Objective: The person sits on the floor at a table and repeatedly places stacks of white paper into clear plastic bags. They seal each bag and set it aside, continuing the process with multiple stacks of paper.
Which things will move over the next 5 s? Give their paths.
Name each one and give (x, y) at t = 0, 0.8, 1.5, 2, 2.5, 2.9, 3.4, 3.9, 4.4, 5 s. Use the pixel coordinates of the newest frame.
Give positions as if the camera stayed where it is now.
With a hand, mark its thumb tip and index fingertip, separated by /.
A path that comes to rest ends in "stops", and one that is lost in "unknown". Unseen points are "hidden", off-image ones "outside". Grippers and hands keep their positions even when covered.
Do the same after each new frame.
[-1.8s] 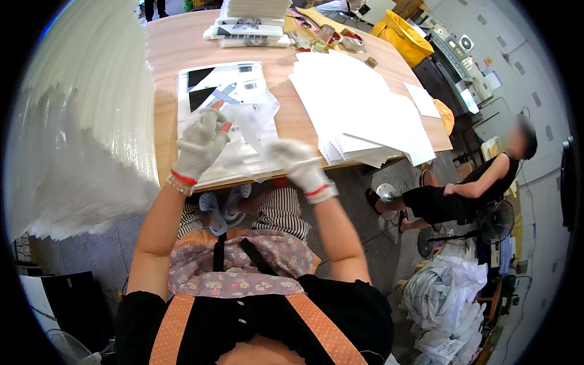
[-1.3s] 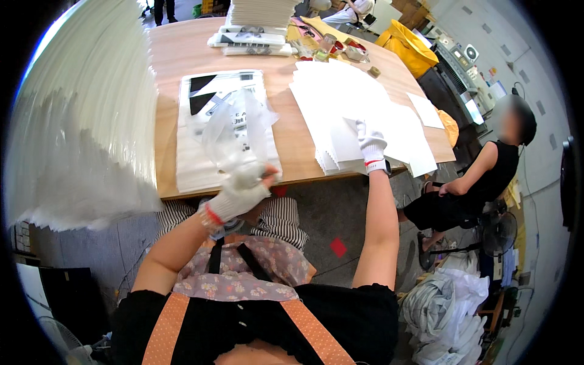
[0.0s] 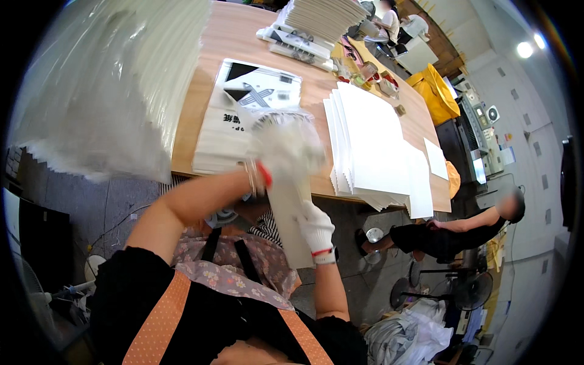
clear printed plastic bag: (269, 123) (257, 152) (248, 179) (231, 89) hidden hidden hidden hidden hidden hidden
stack of white paper: (290, 201) (243, 205) (249, 178) (228, 92) hidden hidden hidden hidden hidden hidden
clear printed plastic bag: (233, 123) (233, 123) (233, 123) (233, 123) (233, 123) (233, 123) (252, 120) (262, 108) (264, 125) (255, 124)
stack of white paper: hidden hidden hidden hidden hidden (368, 136) (368, 136) (368, 136) (368, 136) (338, 166)
left hand: (311, 164)/(313, 155) (199, 180)/(198, 172) (192, 239)/(194, 236) (143, 225)/(133, 209) unknown
right hand: (300, 214)/(304, 205) (291, 204)/(296, 200) (293, 256)/(298, 261) (311, 148)/(300, 131) (135, 22)/outside (206, 248)/(202, 240) (258, 175)/(251, 174) (255, 144)/(263, 138) (323, 177)/(336, 161) (345, 204)/(339, 195)

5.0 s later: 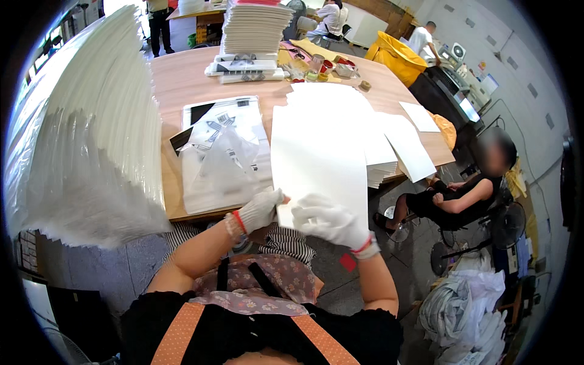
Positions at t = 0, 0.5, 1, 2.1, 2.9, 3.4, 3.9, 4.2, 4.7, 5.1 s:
clear printed plastic bag: (224, 153) (219, 149) (245, 154) (239, 214) (140, 66) hidden hidden hidden hidden hidden
stack of white paper: (319, 164) (321, 171) (279, 194) (238, 210) (149, 56) hidden hidden hidden hidden hidden
clear printed plastic bag: hidden hidden (190, 175) (190, 175) (190, 175) (190, 175) (223, 152) (228, 142) (229, 140) (233, 150)
left hand: (289, 196)/(295, 191) (265, 188)/(252, 158) (287, 187)/(287, 175) (198, 281)/(198, 272) unknown
right hand: (335, 197)/(326, 190) (305, 211)/(311, 203) (292, 211)/(293, 198) (293, 274)/(287, 263) (174, 33)/(167, 19) (223, 110)/(195, 113) (265, 207)/(259, 209) (243, 180)/(247, 175) (231, 182)/(230, 172) (339, 159)/(348, 147)

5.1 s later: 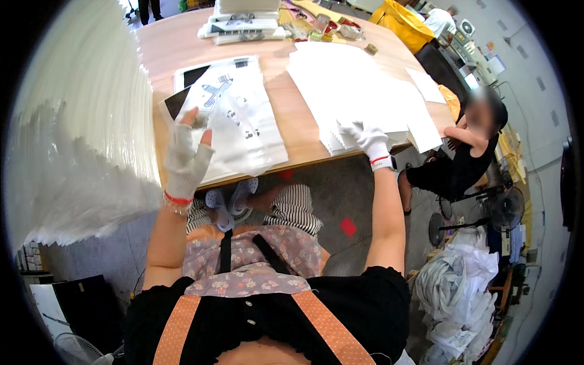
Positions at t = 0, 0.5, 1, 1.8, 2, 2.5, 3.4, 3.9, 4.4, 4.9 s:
clear printed plastic bag: (233, 119) (215, 126) (215, 126) (230, 105) (232, 114) (236, 202) (118, 149) hidden hidden hidden
stack of white paper: (347, 91) (329, 131) (329, 139) (238, 165) (237, 175) (236, 202) (148, 113) hidden hidden hidden
left hand: (213, 134)/(203, 112) (293, 161)/(300, 159) (281, 168)/(269, 133) (246, 161)/(254, 149) (192, 146)/(192, 137) (208, 272)/(211, 268) (106, 281)/(86, 262) unknown
right hand: (347, 123)/(357, 112) (324, 175)/(322, 167) (310, 177)/(313, 169) (278, 138)/(289, 127) (282, 139)/(291, 127) (288, 262)/(291, 240) (261, 132)/(252, 117) (72, 199)/(39, 161) (256, 236)/(252, 231) (234, 137)/(231, 140)

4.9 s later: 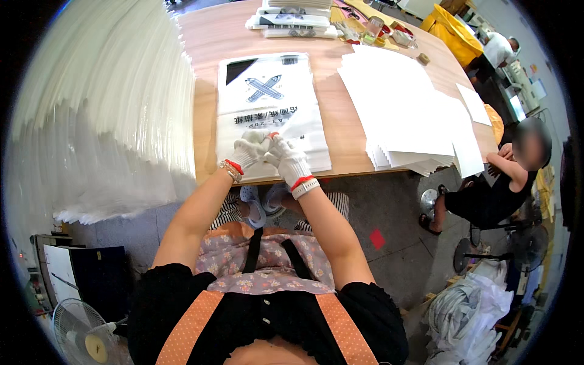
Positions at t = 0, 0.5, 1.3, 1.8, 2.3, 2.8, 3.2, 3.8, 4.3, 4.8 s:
clear printed plastic bag: (269, 114) (280, 98) (278, 119) (278, 119) (273, 117) (288, 109) (288, 137) (282, 183) (278, 103) hidden
stack of white paper: (400, 99) (400, 99) (404, 104) (373, 163) (360, 167) (292, 166) (283, 192) (279, 182) (269, 97) hidden
left hand: (272, 135)/(269, 140) (290, 100)/(289, 88) (338, 165)/(341, 158) (330, 208)/(336, 190) (305, 100)/(313, 93) (300, 161)/(305, 150) (236, 170)/(233, 161) (226, 251)/(229, 246) (289, 258)/(282, 259) unknown
right hand: (277, 139)/(273, 141) (276, 129)/(276, 119) (402, 131)/(401, 126) (375, 195)/(365, 181) (358, 232)/(363, 220) (335, 154)/(352, 143) (333, 178)/(343, 162) (337, 249)/(343, 231) (305, 200)/(299, 178) unknown

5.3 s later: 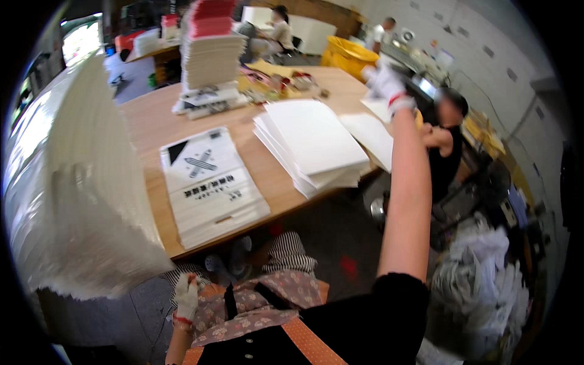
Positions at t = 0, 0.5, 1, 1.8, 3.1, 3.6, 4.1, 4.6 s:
clear printed plastic bag: (210, 185) (204, 186) (207, 187) (208, 178) (203, 182) (207, 167) (210, 168) (217, 190)
stack of white paper: (315, 135) (315, 135) (315, 135) (315, 135) (295, 177) (292, 183) (231, 203) (234, 242)
left hand: (191, 279)/(192, 280) (221, 222)/(215, 221) (215, 213)/(215, 217) (205, 172)/(204, 161) (276, 227)/(266, 200) (228, 148)/(232, 140) (247, 205)/(247, 199) (187, 233)/(186, 230)
right hand: (358, 75)/(359, 74) (264, 230)/(259, 222) (236, 231)/(231, 231) (214, 212)/(210, 203) (291, 214)/(286, 210) (303, 230)/(303, 220) (264, 193)/(273, 177) (263, 214)/(274, 215)

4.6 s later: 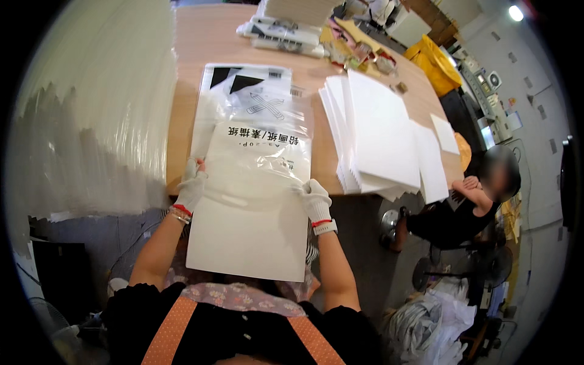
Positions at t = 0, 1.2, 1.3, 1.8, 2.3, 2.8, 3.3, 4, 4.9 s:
clear printed plastic bag: (260, 137) (246, 166) (245, 182) (239, 219) (262, 183) hidden hidden hidden hidden
stack of white paper: (251, 201) (244, 216) (243, 222) (241, 219) (262, 181) hidden hidden hidden hidden
clear printed plastic bag: (242, 80) (242, 80) (242, 80) (242, 80) (242, 80) (242, 80) (242, 80) (258, 131) (263, 145)
left hand: (205, 172)/(205, 167) (192, 206)/(192, 194) (187, 227)/(187, 221) (199, 280)/(199, 266) (244, 236)/(247, 240) unknown
right hand: (297, 188)/(307, 193) (291, 216)/(301, 197) (287, 231)/(300, 215) (283, 286)/(287, 270) (299, 229)/(295, 218) unknown

